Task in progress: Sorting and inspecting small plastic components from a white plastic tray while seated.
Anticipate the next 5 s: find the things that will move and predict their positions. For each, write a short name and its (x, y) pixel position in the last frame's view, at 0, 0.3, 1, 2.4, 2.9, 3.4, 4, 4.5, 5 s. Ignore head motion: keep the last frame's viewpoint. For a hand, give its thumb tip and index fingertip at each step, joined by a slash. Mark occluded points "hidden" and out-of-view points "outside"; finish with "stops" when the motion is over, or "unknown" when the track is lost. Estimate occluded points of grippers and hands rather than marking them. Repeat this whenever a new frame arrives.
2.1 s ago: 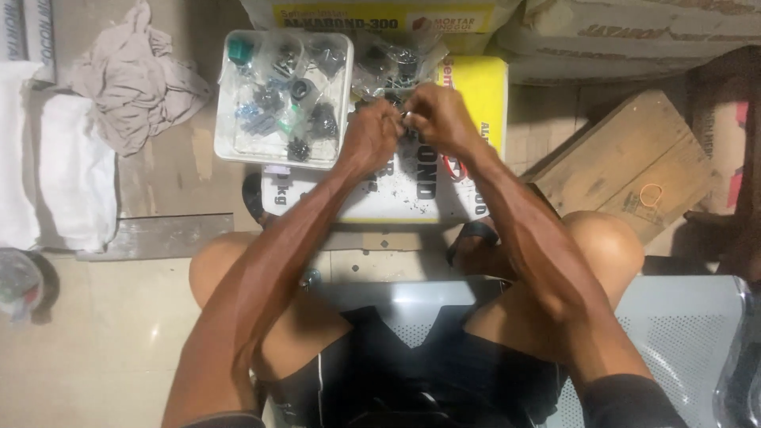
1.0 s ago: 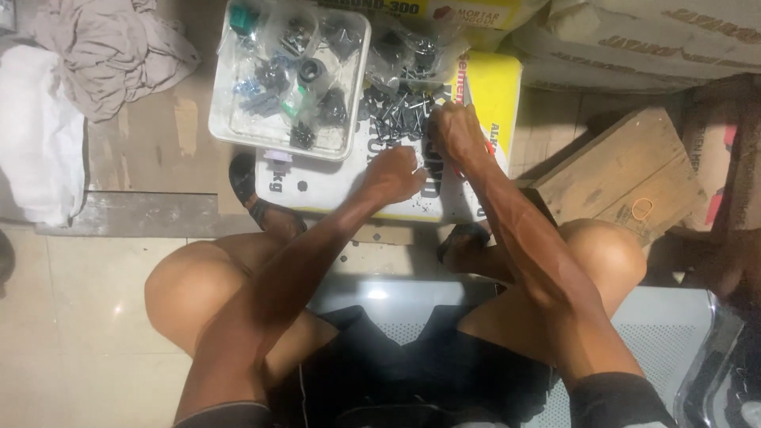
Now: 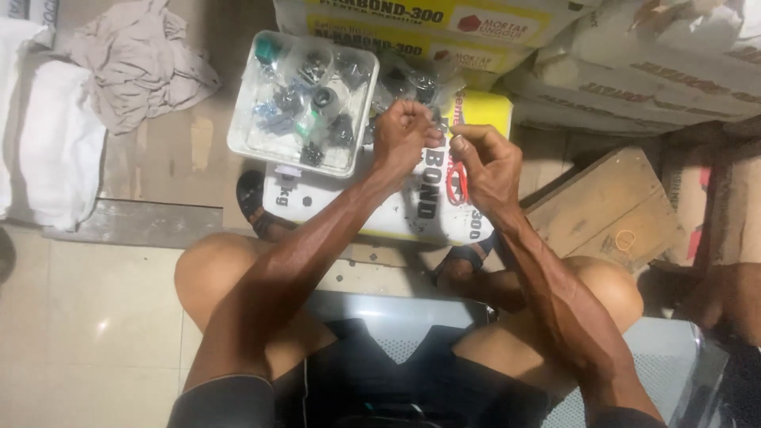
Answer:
small black and silver component: hidden hidden hidden (437, 140) (436, 141) (435, 157) hidden hidden hidden
left hand: (423, 116)/(426, 114) (423, 120)/(425, 118) (427, 132)/(433, 134) (425, 145)/(425, 155) (430, 147)/(429, 153) (431, 158)/(428, 165) (406, 160)/(407, 166) (412, 158)/(416, 152) (433, 147)/(432, 153)
right hand: (457, 137)/(452, 128) (452, 139)/(443, 131) (441, 132)/(445, 111) (448, 142)/(450, 131) (446, 146)/(442, 143) (440, 164)/(439, 160) (455, 192)/(452, 184) (445, 161)/(443, 155) (461, 147)/(454, 139)

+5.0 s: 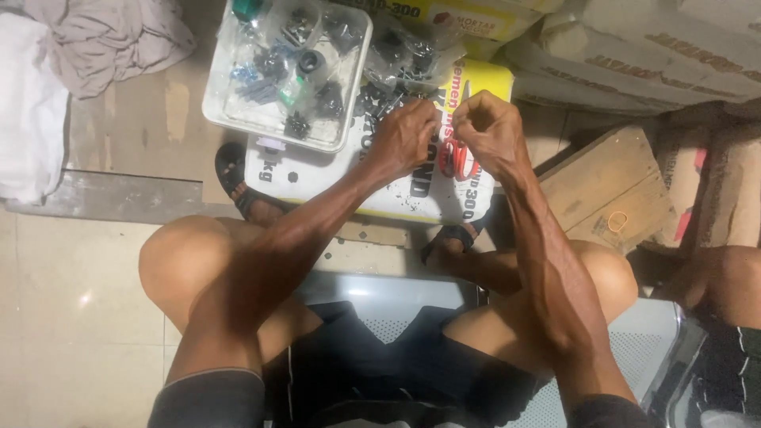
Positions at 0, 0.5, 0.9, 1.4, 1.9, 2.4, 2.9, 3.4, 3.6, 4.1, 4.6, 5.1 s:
small black and silver component: (446, 115) (423, 101) hidden hidden hidden hidden hidden hidden hidden hidden hidden hidden
small black and silver component: hidden hidden hidden hidden (427, 122) (442, 125) (435, 109) hidden hidden hidden hidden hidden
left hand: (432, 120)/(430, 127) (433, 96)/(427, 95) (416, 130)/(417, 140) (392, 122)/(395, 130) (412, 128)/(425, 108) (429, 127)/(426, 133) (437, 114)/(425, 106) (404, 133)/(403, 140) (396, 131)/(396, 134) (397, 120)/(400, 125) (421, 123)/(420, 129) (421, 121)/(419, 127)
right hand: (462, 121)/(455, 112) (454, 109)/(453, 103) (440, 158)/(438, 149) (437, 143)/(434, 139) (435, 132)/(434, 124) (456, 126)/(450, 119) (446, 116)/(445, 113) (451, 158)/(457, 159) (447, 162)/(448, 159) (415, 135)/(415, 130) (447, 127)/(444, 113) (441, 125)/(436, 118)

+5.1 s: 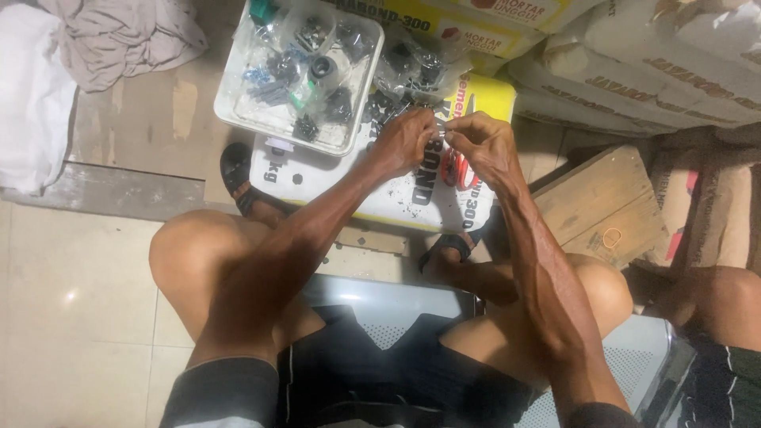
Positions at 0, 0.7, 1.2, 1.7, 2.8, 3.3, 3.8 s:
small black and silver component: (440, 128) (449, 144) hidden hidden hidden hidden hidden
small black and silver component: hidden hidden hidden hidden (430, 121) (460, 134) hidden
left hand: (429, 130)/(427, 136) (445, 147)/(443, 154) (415, 136)/(416, 137) (406, 128)/(406, 133) (420, 131)/(424, 126) (462, 136)/(457, 130) (424, 131)/(417, 123)
right hand: (450, 135)/(445, 128) (447, 154)/(451, 150) (449, 177)/(450, 168) (429, 117)/(428, 107) (431, 128)/(434, 121) (456, 143)/(465, 129) (462, 173)/(465, 167)

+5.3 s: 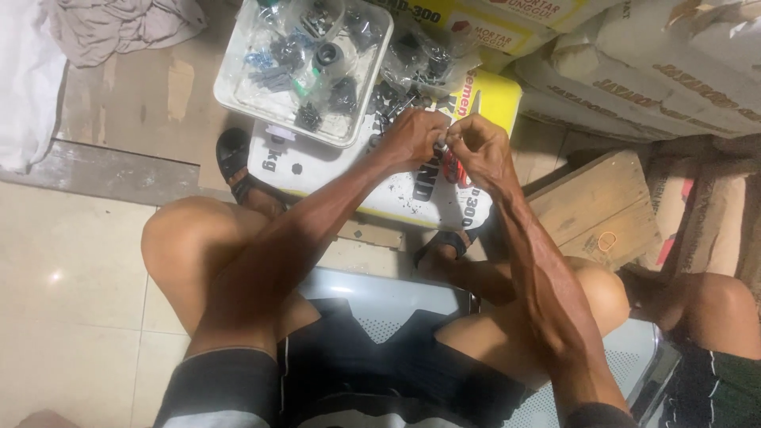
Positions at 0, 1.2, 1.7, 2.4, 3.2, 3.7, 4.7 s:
left hand: (436, 131)/(434, 143) (420, 126)/(426, 127) (423, 77)/(430, 81) (442, 122)/(437, 128) (433, 123)/(446, 121) (446, 110)/(441, 116) (402, 165)/(399, 172)
right hand: (448, 141)/(445, 136) (457, 140)/(453, 151) (422, 122)/(420, 134) (464, 125)/(463, 117) (454, 129)/(448, 131) (454, 117)/(460, 122) (407, 136)/(409, 133)

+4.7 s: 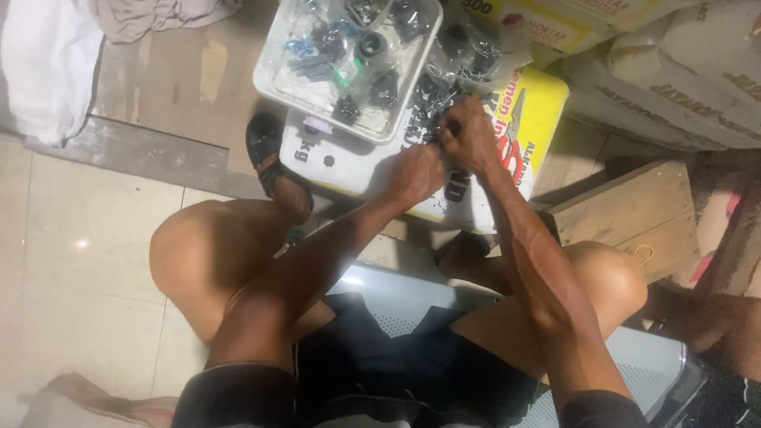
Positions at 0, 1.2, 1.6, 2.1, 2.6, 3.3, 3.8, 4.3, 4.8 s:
small black and silver component: hidden hidden hidden hidden hidden (495, 130) (493, 131) (471, 126) hidden
left hand: (436, 162)/(432, 168) (459, 128)/(453, 141) (494, 113)/(487, 108) (459, 143)/(458, 153) (432, 164)/(432, 170) (474, 131)/(463, 148) (486, 137)/(487, 131) (473, 105)/(464, 108) (460, 118)/(462, 120)
right hand: (443, 132)/(445, 129) (487, 130)/(486, 126) (499, 113)/(499, 117) (484, 124)/(485, 115) (449, 135)/(449, 133) (503, 135)/(506, 129) (501, 133)/(504, 125) (475, 127)/(483, 126) (466, 124)/(468, 122)

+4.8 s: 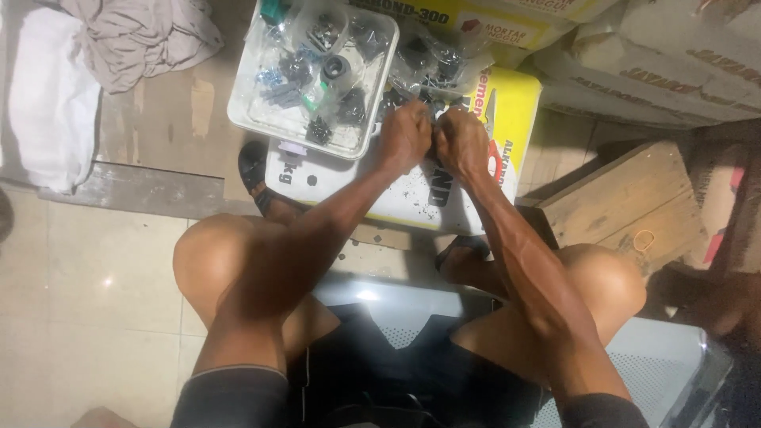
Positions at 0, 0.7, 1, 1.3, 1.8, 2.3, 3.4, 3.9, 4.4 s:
small black and silver component: hidden (433, 122) (462, 118) (454, 129) (464, 110) hidden hidden hidden hidden
small black and silver component: hidden hidden hidden hidden hidden hidden hidden (460, 113) (458, 135)
left hand: (425, 128)/(429, 129) (427, 124)/(437, 122) (441, 118)/(442, 128) (442, 129)/(438, 137) (465, 110)/(460, 104) (414, 82)/(415, 78) (424, 168)/(423, 174) (440, 119)/(444, 134) (448, 127)/(449, 136)
right hand: (441, 130)/(443, 128) (438, 135)/(434, 123) (476, 129)/(474, 117) (462, 140)/(458, 133) (471, 115)/(473, 116) (457, 141)/(457, 140) (410, 130)/(407, 117) (477, 126)/(472, 113) (462, 139)/(454, 132)

